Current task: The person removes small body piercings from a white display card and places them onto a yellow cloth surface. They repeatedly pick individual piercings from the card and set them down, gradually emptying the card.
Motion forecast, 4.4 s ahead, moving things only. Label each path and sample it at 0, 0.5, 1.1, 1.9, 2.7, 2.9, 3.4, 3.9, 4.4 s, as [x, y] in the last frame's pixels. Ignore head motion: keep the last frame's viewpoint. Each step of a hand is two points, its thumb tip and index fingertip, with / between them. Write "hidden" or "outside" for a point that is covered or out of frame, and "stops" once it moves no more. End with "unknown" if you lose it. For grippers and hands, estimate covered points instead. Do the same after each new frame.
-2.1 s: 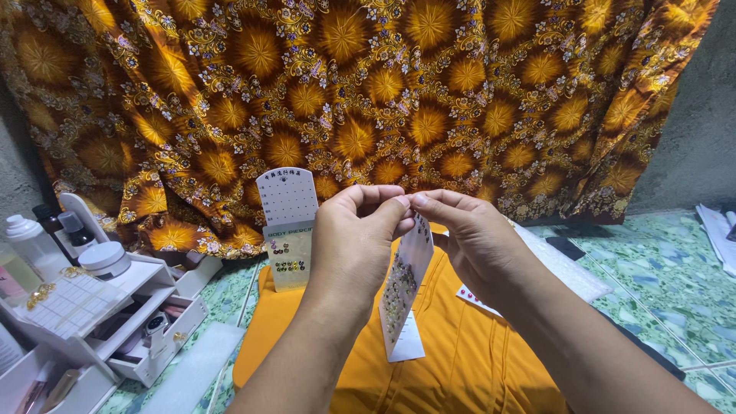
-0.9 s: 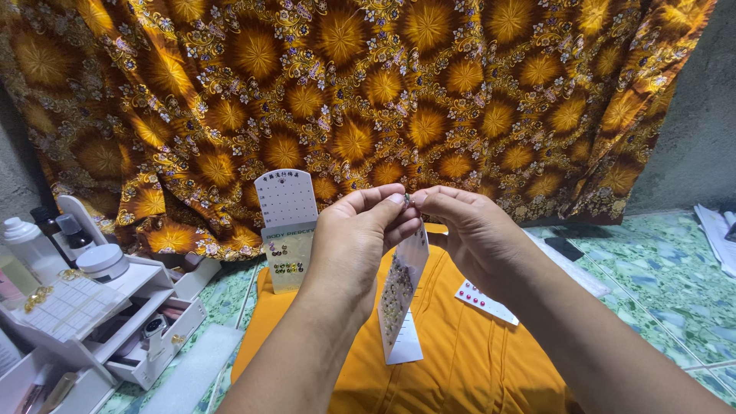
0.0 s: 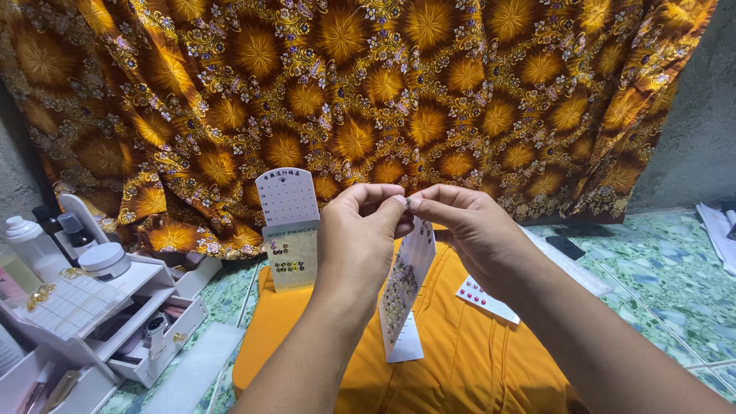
small dark gem piercing: [408, 204] [356, 267] [310, 321] [304, 320] hidden hidden hidden hidden hidden
left hand: [401, 196]/[403, 193] [347, 218]/[351, 216] [305, 324]/[303, 323] [299, 320]/[296, 320] [300, 312]/[296, 306] [302, 315]/[299, 309] [307, 324]/[303, 323] [302, 314]/[298, 312] [315, 305]/[303, 306]
right hand: [418, 200]/[411, 206] [423, 209]/[410, 190] [434, 216]/[421, 216] [440, 213]/[420, 227] stops

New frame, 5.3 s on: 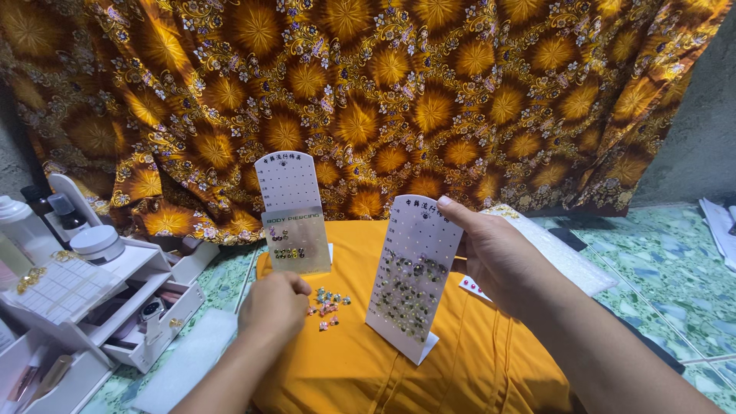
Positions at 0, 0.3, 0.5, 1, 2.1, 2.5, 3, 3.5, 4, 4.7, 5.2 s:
white piercing display stand: [414, 276] [415, 275] [414, 276] [415, 276] [425, 265] [427, 266] [429, 264] [438, 267] [434, 269] stops
left hand: [296, 297]/[304, 292] [314, 308]/[313, 301] [328, 310]/[315, 307] [313, 312]/[313, 304] [336, 319]/[324, 325] [334, 315]/[313, 332] [417, 241]/[413, 239] [433, 245]/[426, 244] stops
right hand: [444, 201]/[418, 218] [444, 200]/[418, 218] [445, 202]/[419, 219] [443, 201]/[417, 219] [452, 191]/[431, 206] [464, 200]/[438, 210] [473, 207]/[438, 225] [470, 215]/[441, 226] [451, 238]/[434, 239] [436, 243]/[429, 254] [437, 239]/[426, 250]

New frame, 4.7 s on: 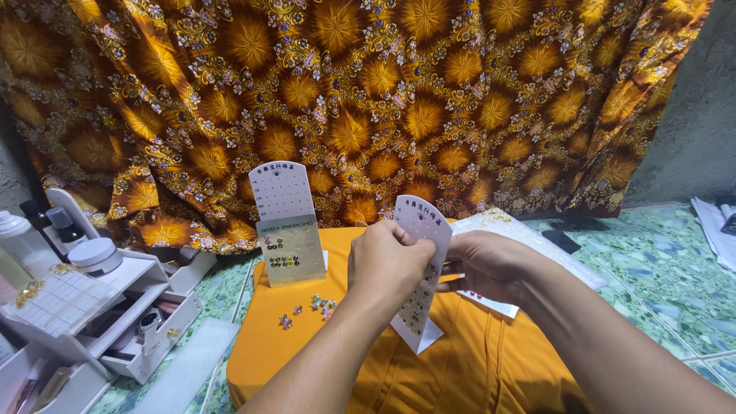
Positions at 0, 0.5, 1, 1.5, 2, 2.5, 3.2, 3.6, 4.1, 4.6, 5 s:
white piercing display stand: [424, 276] [426, 275] [427, 264] [424, 243] [429, 252] [412, 272] stops
left hand: [427, 248]/[410, 254] [424, 248]/[412, 251] [420, 254]/[412, 249] [412, 241]/[400, 236] [407, 238]/[404, 240] [401, 242]/[402, 242] [403, 196]/[405, 196] [410, 194]/[412, 194] [417, 193]/[417, 194] [403, 189]/[403, 191] [409, 190]/[409, 193]
right hand: [426, 246]/[420, 257] [427, 241]/[416, 253] [428, 250]/[421, 260] [419, 241]/[410, 259] [424, 239]/[411, 256] [453, 185]/[443, 187] [431, 193]/[422, 200] [432, 195]/[421, 200] [429, 194]/[419, 204] [429, 197]/[423, 197] [427, 200]/[423, 202]

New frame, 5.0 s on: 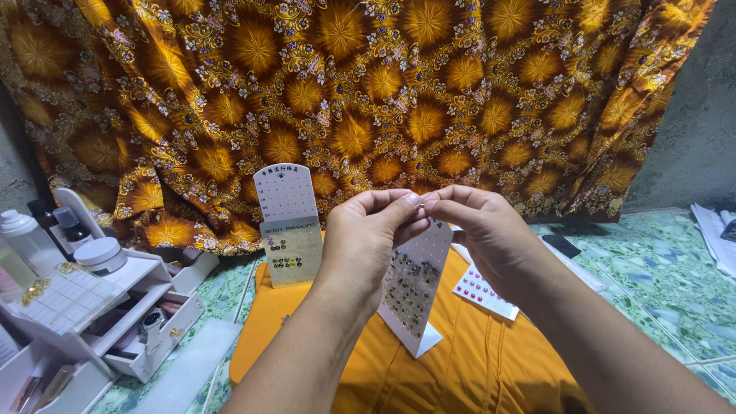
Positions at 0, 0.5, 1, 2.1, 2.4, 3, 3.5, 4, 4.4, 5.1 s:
white piercing display stand: [414, 276] [414, 276] [414, 276] [414, 276] [414, 276] [414, 276] [414, 276] [414, 276] [416, 273] [429, 255]
left hand: [413, 195]/[413, 197] [415, 194]/[415, 194] [414, 200]/[414, 195] [416, 206]/[416, 202] [356, 218]/[351, 207] [295, 315]/[289, 291] [316, 319]/[318, 306] [320, 320]/[327, 316] [362, 269]/[362, 265] [430, 262]/[422, 267]
right hand: [431, 205]/[427, 206] [430, 205]/[424, 207] [427, 203]/[423, 206] [419, 210]/[422, 210] [418, 215]/[415, 209] [427, 211]/[419, 209] [431, 211]/[420, 209] [433, 213]/[420, 207] [452, 220]/[449, 192] [440, 254]/[423, 258]

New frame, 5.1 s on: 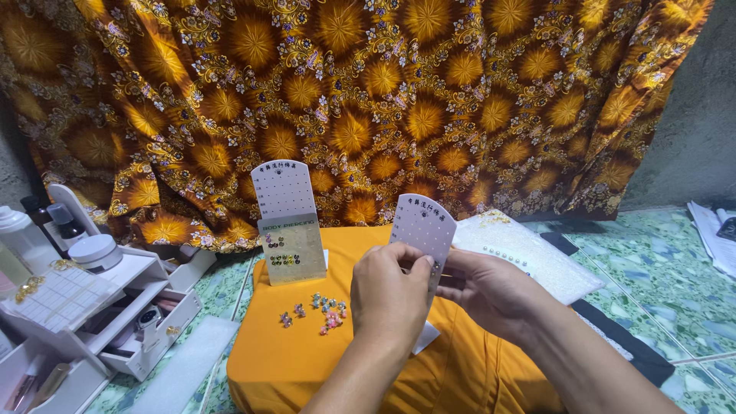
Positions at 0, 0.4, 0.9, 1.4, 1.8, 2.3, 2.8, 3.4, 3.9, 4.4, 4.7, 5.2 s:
white piercing display stand: [427, 253] [430, 256] [420, 236] [415, 232] [414, 233] [413, 233] [413, 231] [408, 275] stops
left hand: [428, 260]/[419, 265] [426, 259]/[419, 267] [422, 250]/[409, 263] [417, 247]/[400, 264] [416, 248]/[401, 264] [417, 248]/[402, 261] [415, 246]/[399, 258] [402, 248]/[400, 269] [413, 190]/[412, 190] [423, 193]/[423, 193] [424, 191]/[422, 194] [405, 186]/[409, 188]
right hand: [437, 251]/[421, 255] [436, 254]/[423, 259] [429, 257]/[421, 269] [425, 253]/[416, 263] [423, 253]/[412, 261] [419, 251]/[403, 264] [419, 251]/[403, 265] [455, 188]/[445, 191] [438, 184]/[427, 191] [436, 183]/[428, 192] [437, 184]/[428, 193] [428, 187]/[417, 192]

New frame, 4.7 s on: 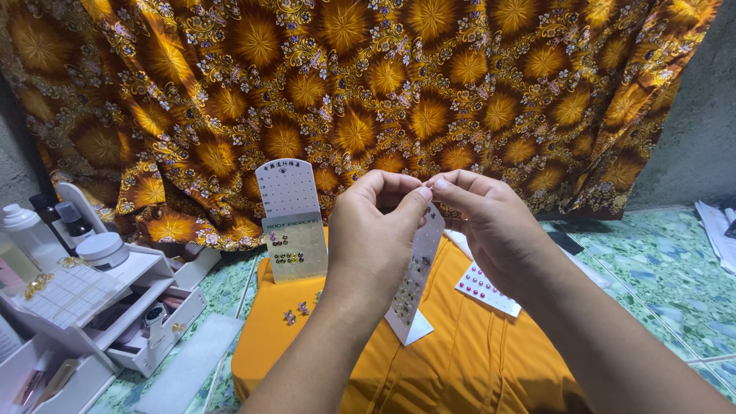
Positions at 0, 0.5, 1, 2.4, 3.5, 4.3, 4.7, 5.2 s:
white piercing display stand: [415, 273] [415, 273] [415, 273] [415, 273] [416, 237] [413, 233] [409, 232] [405, 232]
left hand: [427, 188]/[425, 191] [408, 183]/[412, 185] [411, 188]/[413, 191] [336, 282]/[324, 287] [421, 259]/[407, 268] [424, 256]/[410, 262] [421, 256]/[409, 264] [421, 255]/[405, 267]
right hand: [440, 181]/[431, 190] [431, 184]/[420, 189] [427, 194]/[420, 194] [451, 237]/[439, 237] [424, 262]/[418, 272] [428, 258]/[423, 264] [425, 257]/[419, 267] [423, 257]/[415, 270]

